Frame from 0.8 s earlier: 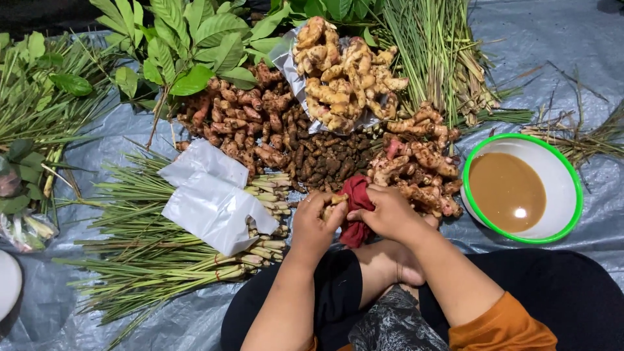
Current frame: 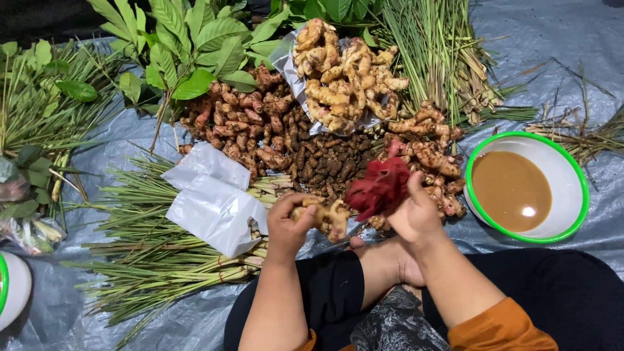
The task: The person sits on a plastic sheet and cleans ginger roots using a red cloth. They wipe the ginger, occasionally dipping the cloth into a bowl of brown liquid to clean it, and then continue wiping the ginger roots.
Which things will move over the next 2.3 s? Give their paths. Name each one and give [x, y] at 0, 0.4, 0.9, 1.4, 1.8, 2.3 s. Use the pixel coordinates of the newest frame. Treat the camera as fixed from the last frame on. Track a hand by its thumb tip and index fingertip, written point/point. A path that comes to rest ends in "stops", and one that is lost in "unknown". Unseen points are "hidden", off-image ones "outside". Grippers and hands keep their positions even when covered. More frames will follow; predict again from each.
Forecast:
red cloth: [378, 189] [359, 189] [344, 206] [348, 219] [355, 240] [356, 251]
pale yellow ginger root: [325, 215] [325, 215] [325, 219] [333, 233] [333, 250] [340, 272]
left hand: [316, 207]/[315, 201] [323, 210]/[318, 201] [339, 220]/[331, 213] [347, 232]/[337, 226] [350, 256]/[342, 246] [339, 268]/[341, 253]
right hand: [423, 168]/[382, 161] [370, 210]/[357, 212] [346, 238]/[344, 217] [363, 230]/[358, 228] [371, 246]/[362, 243] [372, 258]/[358, 259]

